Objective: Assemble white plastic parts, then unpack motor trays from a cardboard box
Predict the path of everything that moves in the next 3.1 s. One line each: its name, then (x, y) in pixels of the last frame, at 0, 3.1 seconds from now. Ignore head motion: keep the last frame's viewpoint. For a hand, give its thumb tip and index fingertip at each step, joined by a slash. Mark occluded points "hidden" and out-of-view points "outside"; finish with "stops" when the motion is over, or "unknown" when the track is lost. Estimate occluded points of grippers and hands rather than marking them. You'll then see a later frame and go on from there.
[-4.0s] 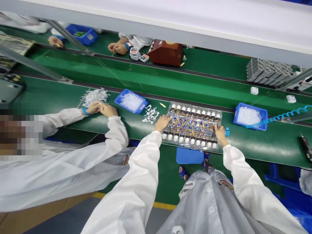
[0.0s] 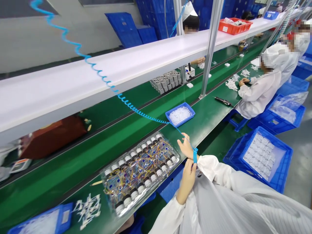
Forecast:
blue bin of white plastic parts: (180, 115) (210, 100)
left hand: (197, 163)/(197, 167) (184, 159)/(184, 163)
right hand: (177, 141)/(181, 134) (208, 107)/(208, 107)

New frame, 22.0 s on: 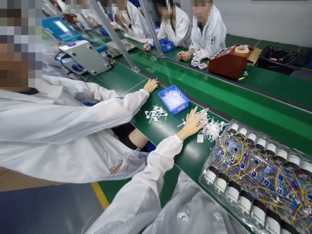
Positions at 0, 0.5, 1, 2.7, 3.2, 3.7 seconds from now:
left hand: (205, 125)/(204, 112) (195, 134)/(195, 127) (190, 132)/(187, 123) (193, 145)/(194, 140) stops

